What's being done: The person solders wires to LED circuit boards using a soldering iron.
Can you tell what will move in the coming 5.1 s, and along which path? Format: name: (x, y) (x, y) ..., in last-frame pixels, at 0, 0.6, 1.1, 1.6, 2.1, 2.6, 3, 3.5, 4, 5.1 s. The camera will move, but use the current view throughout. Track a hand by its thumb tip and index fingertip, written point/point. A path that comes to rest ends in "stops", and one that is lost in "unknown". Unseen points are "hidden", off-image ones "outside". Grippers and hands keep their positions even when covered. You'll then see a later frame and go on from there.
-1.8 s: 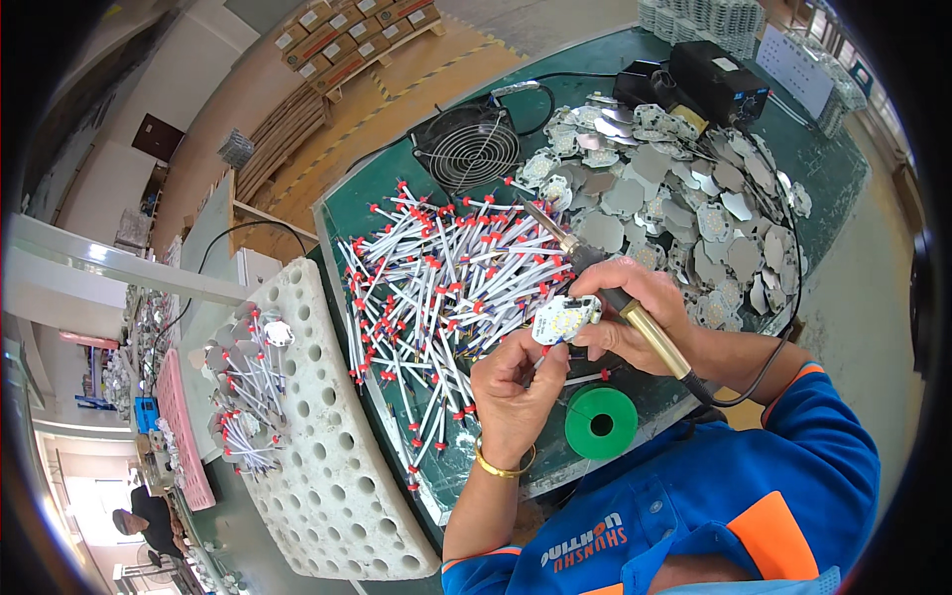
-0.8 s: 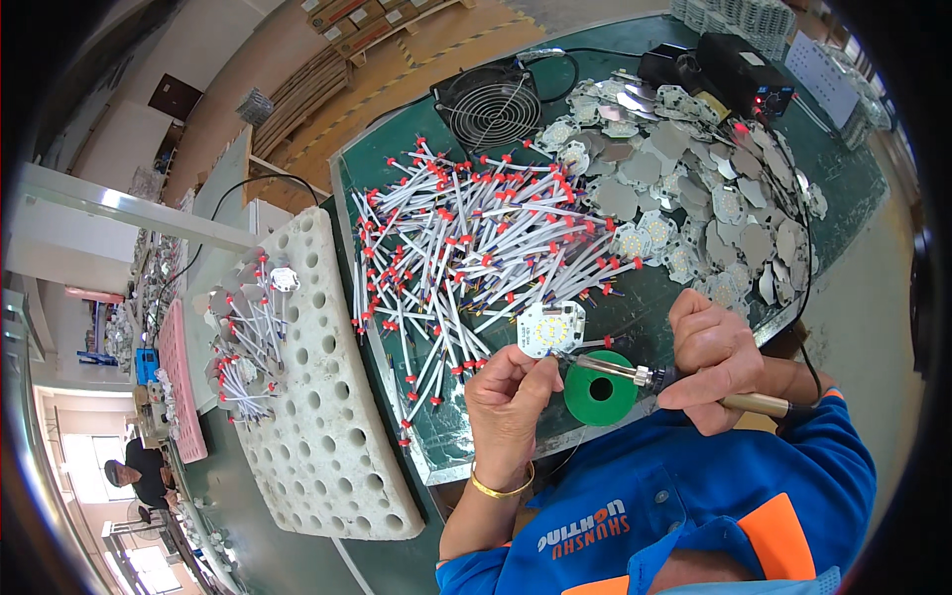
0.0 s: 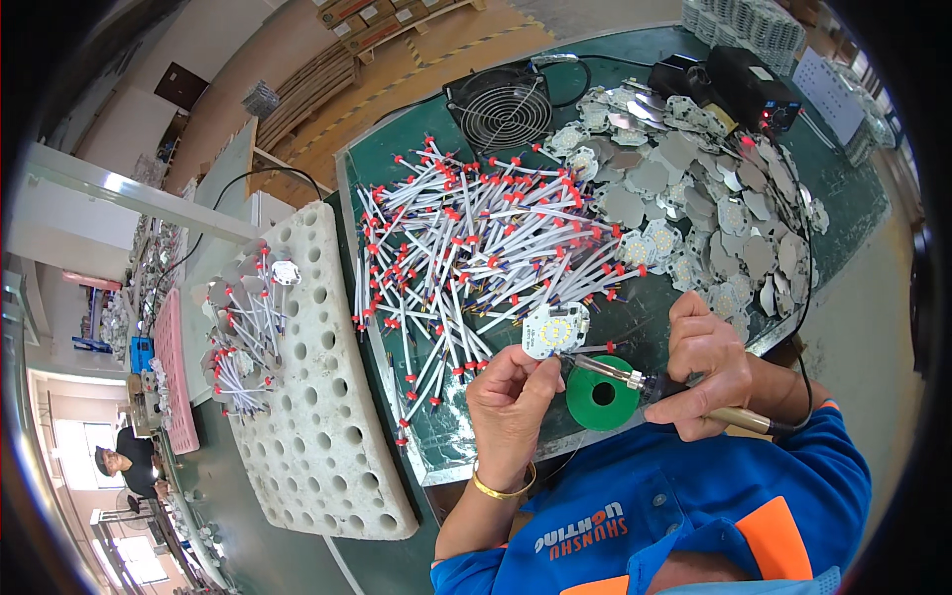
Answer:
soldering iron with gold handle: (666, 391) (677, 360) (600, 291) (620, 284) (638, 290) (693, 367) (688, 382) (681, 389) (672, 389) (622, 304)
white LED circuit board: (555, 330) (549, 317) (572, 316) (579, 304) (572, 315) (579, 342) (590, 353) (590, 356) (590, 356) (600, 339)
white wire with red ends: hidden hidden hidden (553, 387) (542, 387) (532, 388) (524, 389) (528, 353) (534, 352) (551, 332)
left hand: (553, 362)/(549, 370) (545, 348)/(548, 350) (568, 341)/(567, 330) (552, 335)/(560, 310) (549, 333)/(549, 313) (558, 357)/(558, 336) (561, 370)/(563, 350) (558, 376)/(560, 354) (561, 375)/(563, 353) (569, 337)/(577, 326)
right hand: (678, 402)/(657, 419) (684, 374)/(668, 378) (592, 319)/(590, 300) (596, 311)/(615, 295) (622, 328)/(635, 304) (701, 387)/(684, 386) (698, 392)/(681, 401) (694, 391)/(674, 412) (687, 391)/(664, 411) (614, 333)/(621, 318)

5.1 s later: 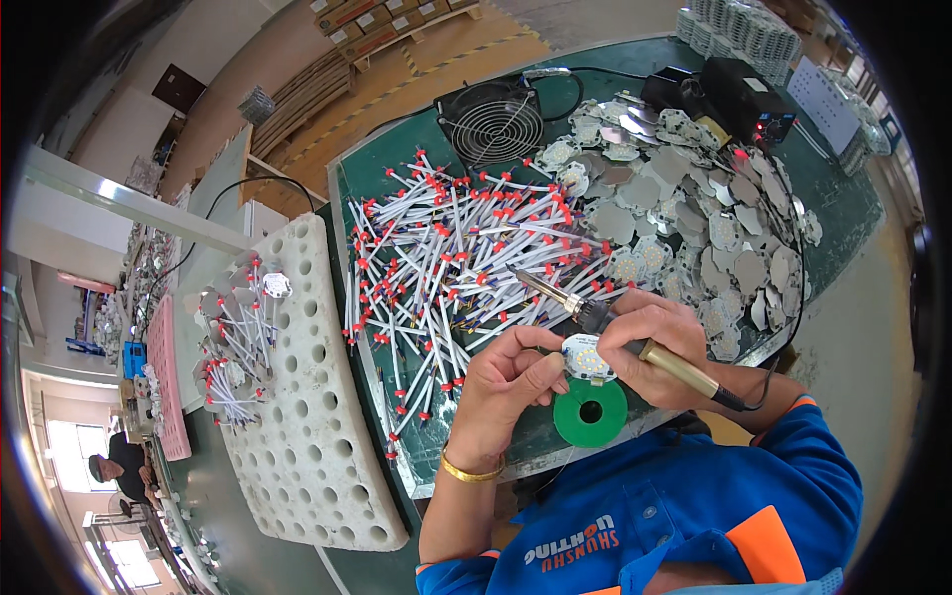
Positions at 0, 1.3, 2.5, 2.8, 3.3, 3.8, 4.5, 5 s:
soldering iron with gold handle: (610, 324) (641, 245) (630, 225) (620, 233) (619, 236) (612, 260) (596, 257) (613, 268)
white LED circuit board: (588, 358) (547, 289) (514, 271) (507, 272) (505, 276) (507, 278) (489, 291) (475, 307)
white LED circuit board: hidden (623, 268) (585, 259) (570, 262) (569, 260) (563, 279) (558, 285) (548, 295)
white wire with red ends: (538, 351) (553, 316) (525, 306) (523, 305) (525, 310) (523, 313) (519, 319) (508, 329)
left hand: (557, 357)/(565, 345) (576, 313)/(578, 294) (542, 302)/(558, 286) (543, 302)/(560, 287) (546, 304)/(556, 289) (550, 310)/(557, 288) (554, 318)/(545, 304) (547, 330)/(540, 324)
right hand: (601, 353)/(608, 339) (634, 278)/(632, 254) (601, 269)/(619, 235) (590, 270)/(610, 238) (585, 276)/(608, 242) (586, 296)/(601, 278) (581, 292)/(590, 260) (582, 313)/(596, 276)

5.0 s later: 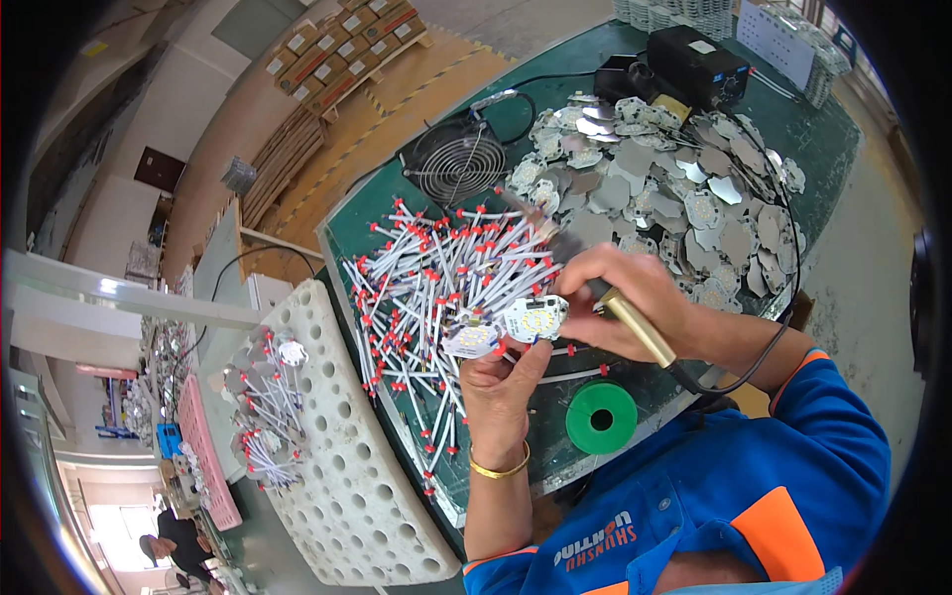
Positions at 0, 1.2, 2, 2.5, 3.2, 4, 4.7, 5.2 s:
soldering iron with gold handle: (589, 278) (666, 407) (669, 374) (582, 338) (595, 346) (682, 398) (668, 400) (671, 382)
white LED circuit board: (470, 342) (488, 401) (488, 391) (503, 383) (499, 388) (524, 401) (527, 402) (522, 391)
white LED circuit board: (534, 317) (553, 373) (549, 366) (564, 368) (568, 375) (590, 384) stops
white wire with red ends: (506, 356) (523, 417) (523, 409) (528, 407) (527, 415) hidden hidden hidden
left hand: (542, 348)/(534, 345) (560, 401)/(554, 402) (558, 394)/(552, 395) (559, 393)/(556, 388) (558, 401)/(550, 382) (572, 409)/(559, 395) (572, 410)/(558, 395) (567, 402)/(557, 388)
right hand: (570, 327)/(572, 291) (685, 413)/(662, 431) (671, 387)/(657, 402) (581, 361)/(575, 354) (579, 375)/(600, 369) (705, 407)/(690, 412) (690, 400)/(665, 428) (682, 388)/(662, 408)

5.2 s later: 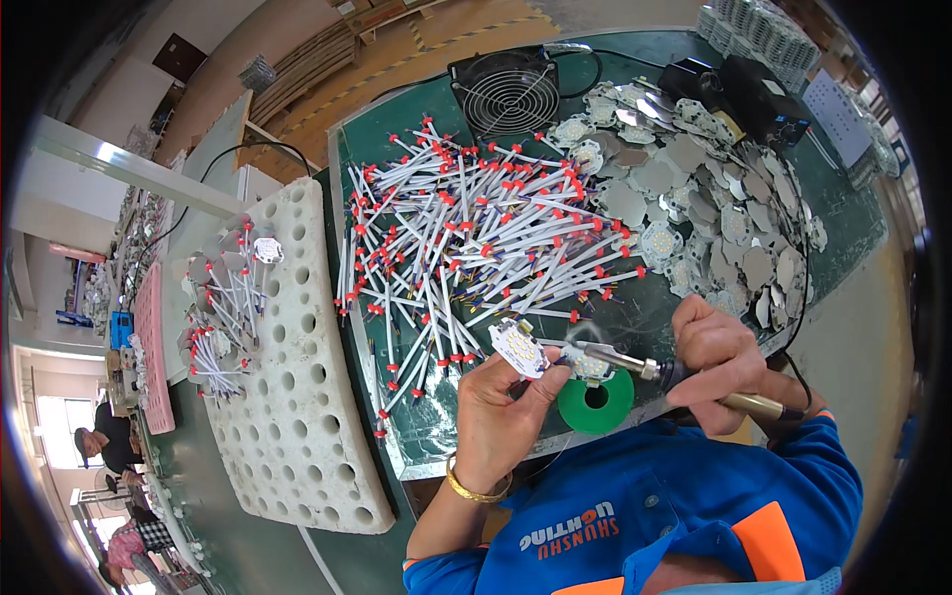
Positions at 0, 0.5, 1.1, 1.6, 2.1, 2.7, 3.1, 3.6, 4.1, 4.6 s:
soldering iron with gold handle: (681, 378) (620, 331) (612, 299) (675, 217) (690, 204) (721, 199) (689, 219) (638, 229) (631, 240) (620, 286)
white LED circuit board: (518, 348) (515, 332) (537, 304) (461, 286) (552, 254) (569, 234) (509, 260) (485, 292) stops
white LED circuit board: (586, 361) (595, 359) (581, 345) (504, 352) (587, 243) (587, 229) (546, 239) (525, 261) (517, 263) (533, 268)
white LED circuit board: hidden hidden hidden (655, 245) (665, 236) (688, 216) (657, 251) (597, 259) (585, 268) (583, 299)
white wire with red ends: hidden hidden hidden (487, 315) (500, 303) (517, 289) (528, 280) (517, 316) stops
white wire with red ends: (553, 344) hidden hidden (504, 314) (515, 301) (528, 284) (537, 273) (530, 304) (528, 307) (532, 312)
white wire with red ends: hidden hidden hidden hidden hidden (607, 247) (558, 316) (542, 351) (540, 348) (544, 359)
left hand: (564, 372)/(555, 355) (568, 368)/(565, 346) (549, 339)/(566, 352) (514, 310)/(519, 310) (605, 271)/(609, 284) (601, 268)/(590, 264) (559, 282)/(561, 274) (554, 313)/(564, 288) (555, 310)/(563, 295) (560, 314)/(566, 303)
right hand: (686, 388)/(670, 401) (611, 370)/(614, 348) (598, 335)/(611, 315) (661, 251)/(667, 228) (667, 233)/(677, 216) (694, 218)/(712, 210) (663, 245)/(680, 228) (610, 262)/(628, 239) (605, 275)/(621, 262) (612, 331)/(608, 309)

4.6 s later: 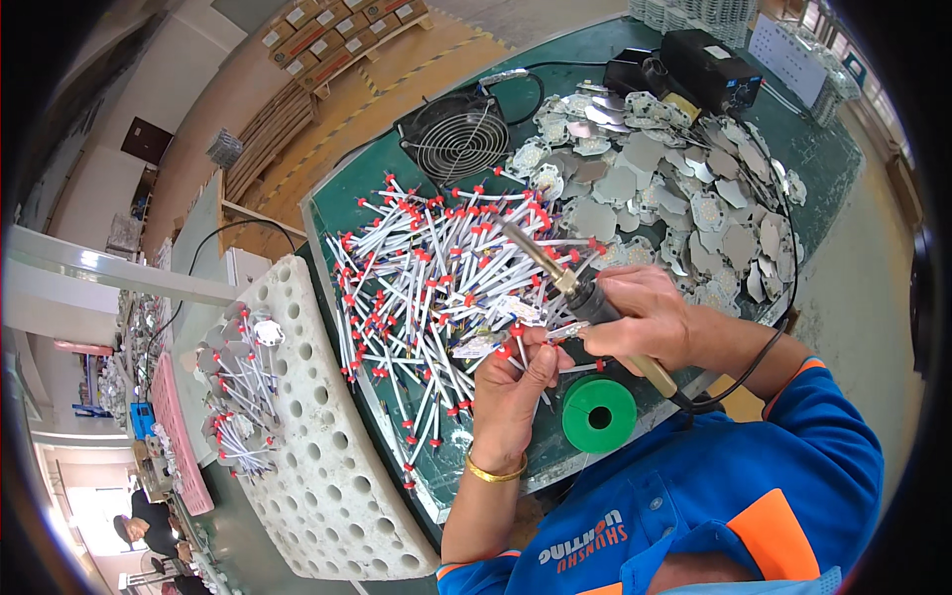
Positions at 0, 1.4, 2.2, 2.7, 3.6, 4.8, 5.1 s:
soldering iron with gold handle: (598, 312) (543, 326) (680, 424) (672, 411) (658, 386) (608, 331) (613, 337)
white LED circuit board: (476, 348) (453, 402) (468, 428) (469, 432) (470, 420) (479, 392) (478, 401)
white LED circuit board: (515, 309) (485, 350) (500, 378) (499, 380) (499, 374) (497, 351) (498, 356)
white LED circuit board: (567, 330) (534, 360) (560, 380) (560, 383) (556, 376) (575, 352) (578, 358)
white wire with red ends: (522, 351) (495, 394) (512, 420) (511, 423) (512, 412) (521, 384) (521, 389)
left hand: (549, 348)/(553, 335) (538, 387)/(531, 384) (555, 414)/(546, 405) (555, 417)/(545, 406) (554, 406)/(546, 406) (547, 376)/(548, 356) (547, 379)/(546, 358)
right hand: (600, 356)/(589, 339) (551, 375)/(542, 349) (695, 451)/(676, 449) unknown

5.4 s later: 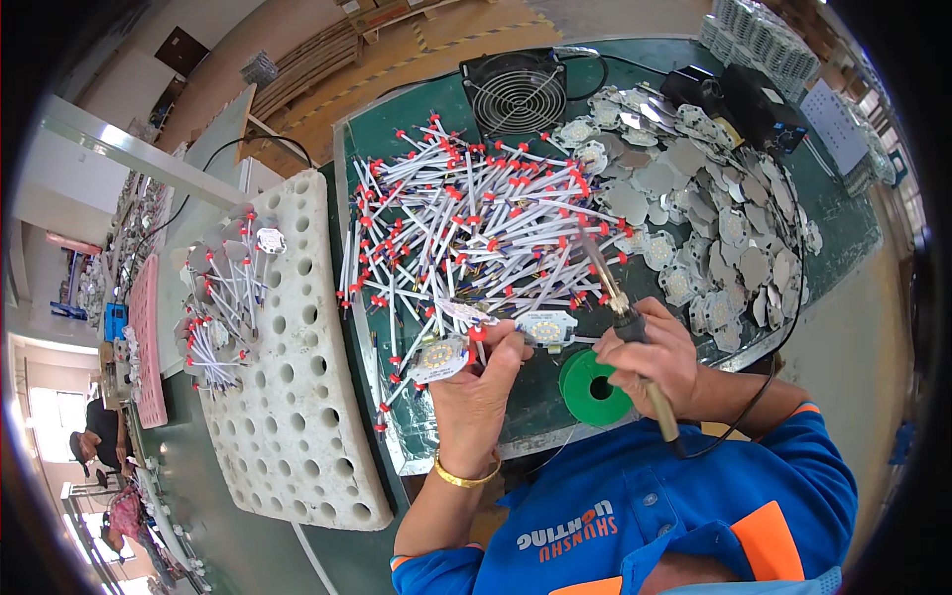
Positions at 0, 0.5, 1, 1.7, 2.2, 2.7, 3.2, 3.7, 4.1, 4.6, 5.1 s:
soldering iron with gold handle: (634, 336) (642, 352) (622, 323) (632, 290) (690, 304) (699, 375) (693, 377) (679, 370) (700, 365) (694, 369) (701, 355)
white LED circuit board: (439, 358) (474, 366) (467, 358) (478, 326) (470, 337) (472, 346) (472, 341) (476, 324) (474, 326) (477, 334) (477, 317)
white LED circuit board: (464, 312) (498, 314) (495, 303) (515, 292) (509, 296) (514, 300) (516, 298) (516, 287) (518, 287) (522, 294) (521, 285)
white LED circuit board: (546, 329) (574, 334) (580, 323) (590, 322) (594, 329) (602, 336) (602, 336) (597, 323) (601, 326) (607, 331) (598, 323)
white wire with red ends: (482, 353) (511, 354) (510, 350) (524, 333) (520, 342) (524, 352) (524, 348) (522, 334) (525, 335) (527, 343) (525, 327)
left hand: (521, 342)/(515, 326) (546, 346)/(538, 332) (548, 337)/(540, 316) (559, 335)/(560, 313) (563, 343)/(558, 321) (567, 349)/(561, 324) (568, 351)/(564, 324) (565, 336)/(560, 313) (569, 339)/(564, 314) (575, 346)/(567, 320) (562, 331)/(563, 312)
right hand: (599, 375)/(613, 353) (603, 377)/(620, 377) (583, 354)/(604, 339) (600, 319)/(620, 308) (642, 374)/(662, 321) (705, 386)/(699, 405) (697, 387)/(685, 406) (688, 382)/(669, 398) (705, 374)/(693, 401) (701, 383)/(687, 404) (698, 368)/(690, 379)

